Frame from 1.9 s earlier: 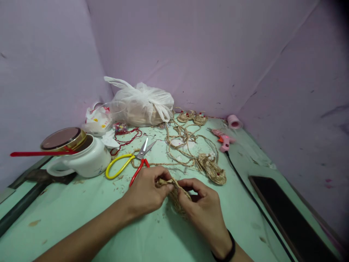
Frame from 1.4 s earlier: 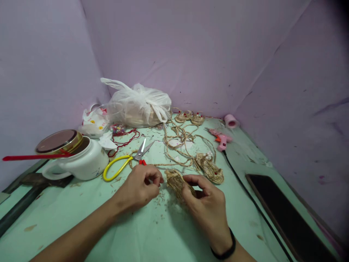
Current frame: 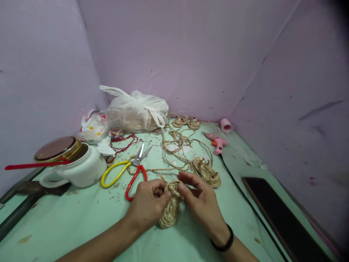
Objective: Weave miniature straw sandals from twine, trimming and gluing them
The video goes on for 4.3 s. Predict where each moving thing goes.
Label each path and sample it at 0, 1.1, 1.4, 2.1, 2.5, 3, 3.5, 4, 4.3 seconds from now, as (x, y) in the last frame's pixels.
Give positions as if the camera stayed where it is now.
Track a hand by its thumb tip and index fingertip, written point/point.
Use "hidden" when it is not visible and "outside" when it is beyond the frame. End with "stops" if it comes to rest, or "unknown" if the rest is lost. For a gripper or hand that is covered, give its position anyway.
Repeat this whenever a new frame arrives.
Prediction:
plain woven straw sandal: (171, 206) (170, 209) (170, 210) (170, 208) (170, 208) (167, 190) (169, 192) (166, 194) (168, 197)
left hand: (173, 193)/(171, 197) (172, 193)/(171, 200) (172, 193)/(172, 200) (171, 192)/(169, 179) (172, 190)/(173, 183) (165, 177)/(162, 172) (168, 179)/(164, 170) (168, 179)/(166, 174) (171, 181)/(168, 178)
right hand: (179, 184)/(178, 177) (180, 192)/(182, 201) (181, 194)/(183, 203) (180, 192)/(183, 202) (179, 185)/(179, 192) (183, 179)/(179, 169) (178, 180)/(177, 173) (178, 182)/(174, 178) (178, 184)/(174, 180)

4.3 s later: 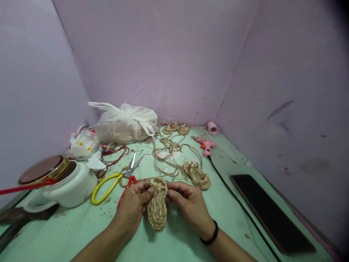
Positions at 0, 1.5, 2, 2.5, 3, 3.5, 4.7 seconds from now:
plain woven straw sandal: (158, 205) (162, 198) (161, 194) (161, 195) (163, 197) (160, 197) (156, 196)
straw sandal with white beads: (197, 175) (193, 174) (199, 164) (183, 176) (181, 177) stops
left hand: (160, 189)/(158, 186) (159, 186)/(158, 183) (158, 186)/(158, 180) (157, 188)/(158, 178) (158, 190)/(159, 180) (157, 191)/(159, 182) (153, 191)/(156, 185)
right hand: (167, 191)/(163, 187) (194, 168)/(197, 168) (193, 168)/(195, 166) (178, 182)/(177, 180) (177, 184)/(175, 183) (178, 189)/(173, 184) (179, 188)/(174, 183)

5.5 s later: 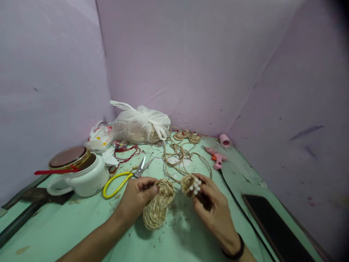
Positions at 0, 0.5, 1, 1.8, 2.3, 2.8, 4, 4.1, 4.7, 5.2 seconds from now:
plain woven straw sandal: (158, 205) (168, 209) (169, 215) (168, 223) (169, 223) (167, 225) (171, 211) (171, 212) (173, 215) (175, 221)
straw sandal with white beads: (191, 186) (212, 189) stops
left hand: (163, 189)/(164, 187) (170, 193)/(166, 190) (174, 201)/(172, 195) (176, 209)/(173, 205) (178, 211)/(172, 207) (174, 215)/(172, 209) (174, 204)/(171, 186) (173, 204)/(170, 187) (174, 200)/(174, 197) (172, 199)/(171, 199)
right hand: (198, 197)/(193, 195) (203, 187)/(199, 181) (179, 200)/(176, 193) (178, 205)/(176, 207) (181, 203)/(178, 209) (183, 206)/(178, 215) (181, 190)/(180, 194) (182, 190)/(180, 192) (172, 206)/(174, 192) (173, 210)/(171, 193)

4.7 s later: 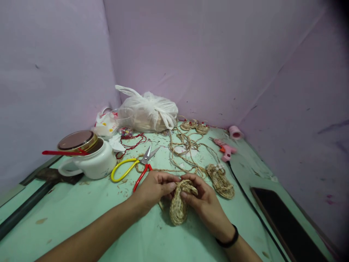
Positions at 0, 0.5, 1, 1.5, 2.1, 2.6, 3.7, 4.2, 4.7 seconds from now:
plain woven straw sandal: (181, 202) (182, 207) (184, 199) (181, 192) (184, 187) (185, 188) (193, 179) (205, 172) (218, 174)
scissors with red and yellow handles: (142, 162) (142, 162) (142, 162) (142, 162) (142, 162) (142, 162) (144, 162) (143, 152) (167, 189)
left hand: (183, 187)/(182, 185) (180, 187)/(178, 187) (179, 186)/(181, 175) (181, 184)/(179, 177) (170, 190)/(183, 181) (173, 189)/(185, 184) (141, 176)/(138, 173) (141, 162)/(139, 149) (166, 196)/(172, 195)
right hand: (180, 194)/(182, 180) (181, 197)/(179, 180) (184, 191)/(182, 173) (192, 190)/(191, 181) (197, 188)/(195, 187) (195, 186)/(196, 195) (197, 180)/(195, 180) (209, 173)/(206, 172) (217, 174)/(216, 168)

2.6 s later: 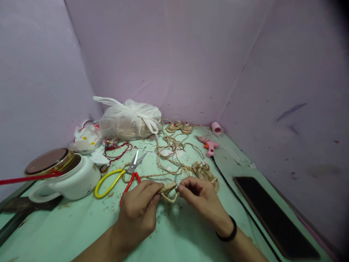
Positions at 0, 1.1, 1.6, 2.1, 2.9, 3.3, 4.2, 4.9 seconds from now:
plain woven straw sandal: (168, 192) (178, 181) (188, 172) (198, 172) (198, 172) (198, 172) (197, 172) (195, 170)
scissors with red and yellow handles: (128, 172) (130, 172) (127, 162) (152, 196) (155, 200) (156, 200) (155, 202) (152, 203)
left hand: (157, 195)/(166, 188) (127, 187)/(124, 184) (124, 173)/(122, 159) (150, 204)/(158, 201) (145, 205)/(160, 197) (150, 205)/(162, 199) (153, 209)/(154, 216) (152, 209)/(157, 208)
right hand: (178, 188)/(181, 196) (181, 181)/(179, 181) (191, 173)/(189, 172) (198, 172)/(196, 166) (199, 174)/(196, 166) stops

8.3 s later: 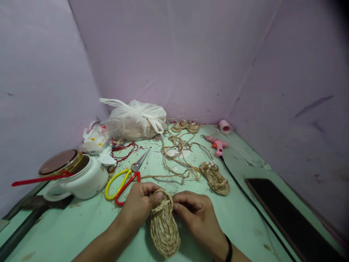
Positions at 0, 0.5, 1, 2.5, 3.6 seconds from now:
plain woven straw sandal: (164, 226) (177, 201) (172, 203) stops
scissors with red and yellow handles: (133, 170) (133, 170) (133, 170) (132, 171) (129, 164)
long straw twine: (177, 154) (177, 154) (177, 154) (177, 154) (170, 149)
left hand: (168, 195)/(166, 199) (164, 182)/(166, 176) (168, 187)/(170, 183) (133, 174)/(134, 176) (122, 173)/(126, 172)
right hand: (173, 204)/(168, 209) (178, 191)/(181, 192) (176, 191)/(177, 193) (185, 188)/(184, 187) (152, 170)/(152, 173)

